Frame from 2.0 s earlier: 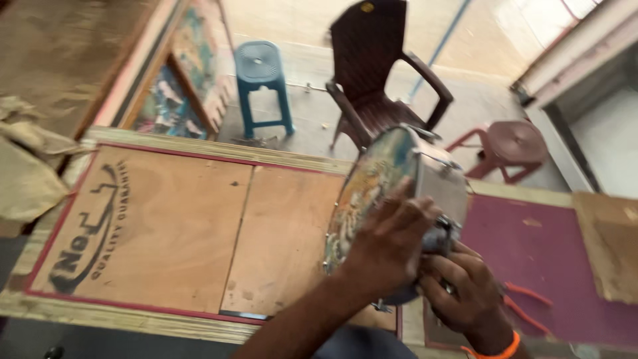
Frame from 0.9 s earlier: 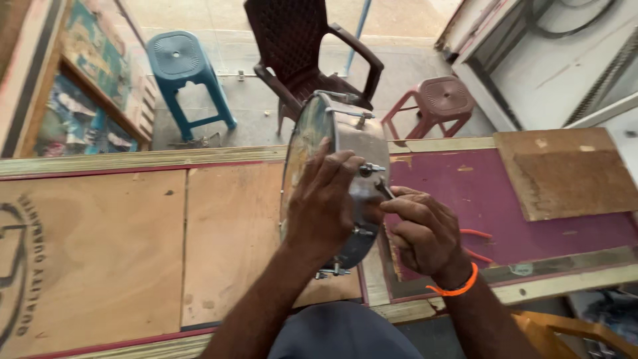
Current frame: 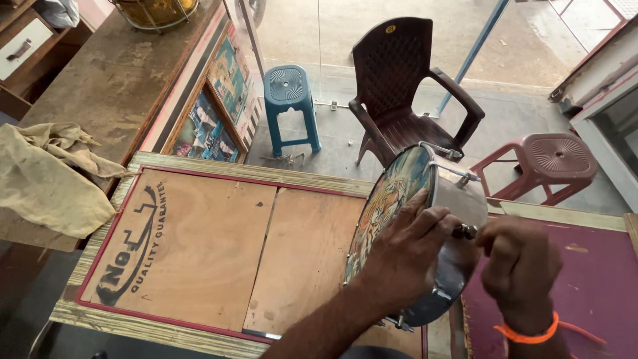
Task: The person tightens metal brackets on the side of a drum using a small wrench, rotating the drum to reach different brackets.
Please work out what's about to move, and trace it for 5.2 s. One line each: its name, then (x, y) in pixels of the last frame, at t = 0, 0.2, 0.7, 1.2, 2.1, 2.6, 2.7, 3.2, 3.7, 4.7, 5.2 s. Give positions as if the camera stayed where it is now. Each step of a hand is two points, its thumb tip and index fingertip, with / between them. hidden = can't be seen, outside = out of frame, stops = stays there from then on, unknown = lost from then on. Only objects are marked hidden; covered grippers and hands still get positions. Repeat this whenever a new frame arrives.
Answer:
steel drum with tiger-print head: (417, 234) (414, 236) (397, 232) (387, 226) (378, 216) (389, 236) (389, 238) (400, 242) (420, 238) (419, 232) (426, 239)
small metal wrench: (485, 237) (487, 204) (484, 227) (416, 197) hidden hidden hidden (472, 225) (495, 227) (452, 208) (460, 178)
left hand: (432, 248)/(453, 217) (426, 245)/(447, 217) (378, 245)/(391, 220) (372, 242)/(376, 222) (352, 235)/(365, 219) (364, 225)/(379, 186) (363, 229)/(369, 182) (379, 240)/(391, 190) (402, 243)/(419, 198) (407, 234)/(427, 193) (420, 236)/(437, 194)
right hand: (502, 225)/(499, 227) (500, 163)/(485, 181) (506, 200)/(484, 204) (403, 205)/(404, 185) (382, 180)/(397, 168) (397, 210)/(407, 196) (397, 213)/(407, 201) (476, 218)/(475, 206) (505, 222)/(512, 216) (443, 201)/(451, 195) (468, 143)/(451, 154)

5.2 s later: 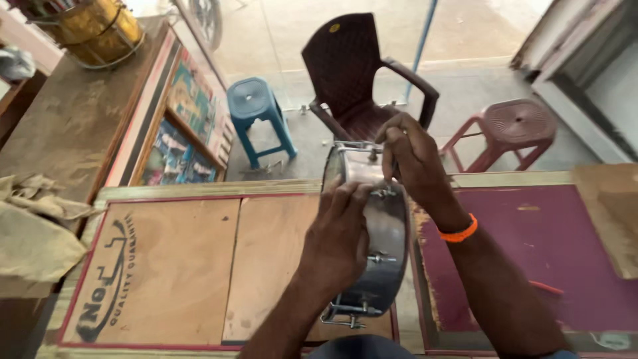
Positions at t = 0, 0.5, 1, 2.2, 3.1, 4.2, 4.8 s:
steel drum with tiger-print head: (365, 229) (369, 234) (379, 230) (376, 233) (386, 257) (358, 230) (359, 244)
small metal wrench: (393, 165) (437, 215) (413, 223) (426, 177) (433, 201) (392, 176) (477, 202)
left hand: (360, 227)/(368, 184) (383, 226)/(390, 189) (382, 223)/(388, 185) (390, 232)/(398, 191) (428, 265)/(426, 248) (378, 259)/(371, 248) (364, 242)/(362, 194)
right hand: (393, 130)/(382, 142) (444, 213)/(450, 212) (395, 252)/(398, 243) (435, 143)/(413, 146) (430, 201)/(426, 179) (377, 184)/(380, 178) (474, 195)/(467, 205)

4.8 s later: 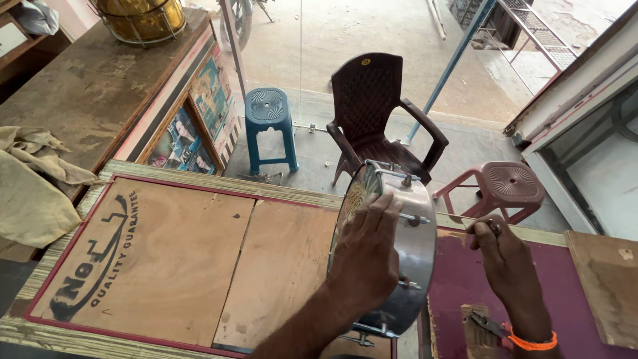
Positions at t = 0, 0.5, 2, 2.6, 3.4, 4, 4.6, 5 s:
steel drum with tiger-print head: (384, 247) (388, 247) (400, 240) (400, 244) (397, 241) (406, 242) stops
small metal wrench: (482, 232) (501, 234) (509, 240) (459, 261) (466, 206) (454, 249) (470, 203) (475, 240)
left hand: (387, 247)/(395, 202) (391, 244)/(407, 205) (409, 235)/(396, 194) (415, 242)/(410, 201) (405, 236)/(397, 198) (412, 228)/(405, 203) (409, 223)/(402, 199) (416, 236)/(432, 201)
right hand: (481, 225)/(472, 234) (498, 216)/(497, 210) (530, 232)/(532, 231) (445, 276)/(447, 277) (480, 182)/(470, 183) (437, 264)/(438, 264) (479, 168)/(465, 179) (476, 248)/(476, 244)

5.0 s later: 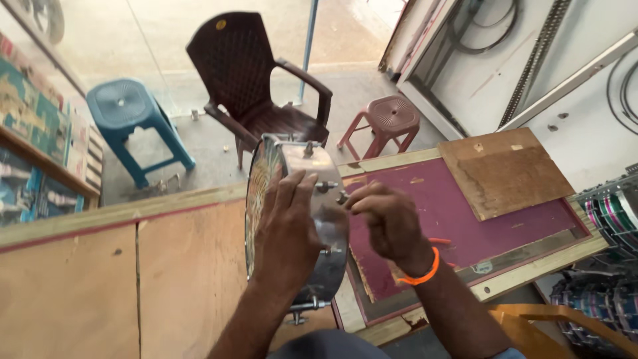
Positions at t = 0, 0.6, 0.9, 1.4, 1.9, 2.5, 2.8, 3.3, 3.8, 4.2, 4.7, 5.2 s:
steel drum with tiger-print head: (297, 224) (299, 228) (303, 230) (303, 223) (298, 217) (295, 217) (295, 217) (296, 225) (289, 229) (289, 234) (287, 239) (292, 240)
small metal wrench: (357, 201) (329, 223) (350, 206) (386, 196) (378, 205) (344, 207) (344, 199) (331, 161) (339, 213) (339, 223) (343, 220) (349, 185)
left hand: (308, 213)/(311, 173) (298, 213)/(308, 184) (310, 219)/(322, 188) (309, 225)/(325, 191) (310, 213)/(318, 181) (315, 210)/(315, 174) (313, 213)/(315, 178) (301, 214)/(315, 183) (286, 220)/(295, 187) (312, 223)/(305, 189) (307, 232)/(313, 196) (312, 243)/(319, 208)
right hand: (359, 209)/(359, 204) (319, 254)/(318, 254) (351, 207)/(354, 200) (390, 179)/(395, 158) (402, 206)/(400, 200) (336, 256)/(345, 237) (337, 224)/(345, 221) (332, 113)/(323, 136) (352, 240)/(354, 226) (328, 258)/(335, 250) (328, 254)/(333, 248) (354, 155)/(346, 165)

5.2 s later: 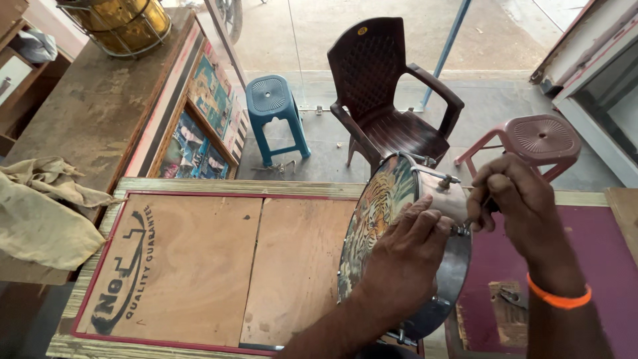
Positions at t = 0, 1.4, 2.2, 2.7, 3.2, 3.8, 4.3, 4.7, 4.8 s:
steel drum with tiger-print head: (407, 245) (397, 240) (401, 232) (397, 227) (399, 237) (396, 255) (400, 264) stops
small metal wrench: (480, 207) (444, 250) (459, 241) (451, 176) (428, 186) (436, 200) (436, 209) (426, 209) (427, 210)
left hand: (427, 254)/(443, 222) (427, 237)/(431, 207) (416, 241)/(432, 206) (399, 224)/(413, 190) (392, 232)/(410, 202) (399, 271)/(422, 242) (384, 254)/(367, 221) (390, 245)/(369, 208) (385, 246)/(370, 206)
right hand: (495, 176)/(482, 186) (420, 239)/(433, 234) (456, 218)/(455, 214) (442, 132)/(423, 152) (410, 176)/(412, 166) (429, 196)/(424, 185) (416, 215)/(429, 207) (403, 214)/(416, 211) (402, 213)/(414, 212)

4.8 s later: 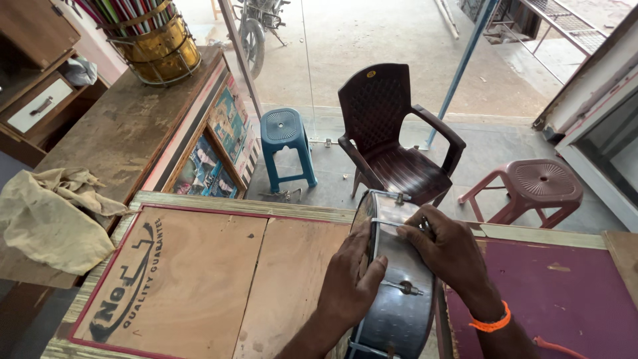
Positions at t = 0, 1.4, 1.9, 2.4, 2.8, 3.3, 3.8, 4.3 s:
steel drum with tiger-print head: (393, 276) (397, 241) (404, 237) (409, 236) (411, 240) (414, 240) (414, 235) (416, 235)
small metal wrench: (425, 227) (471, 268) (502, 247) (449, 246) (446, 243) (473, 203) (468, 242) (469, 226)
left hand: (382, 259)/(370, 220) (388, 229)/(396, 199) (404, 242)/(419, 211) (407, 247)/(422, 212) (414, 249)/(427, 219) (411, 239)/(432, 211) (416, 237)/(433, 209) (417, 242)/(434, 214)
right hand: (400, 229)/(413, 228) (471, 268)/(461, 270) (511, 240)/(527, 232) (440, 260)/(441, 257) (430, 268)/(442, 262) (489, 164)/(473, 181) (463, 272)/(474, 264) (476, 215)/(474, 220)

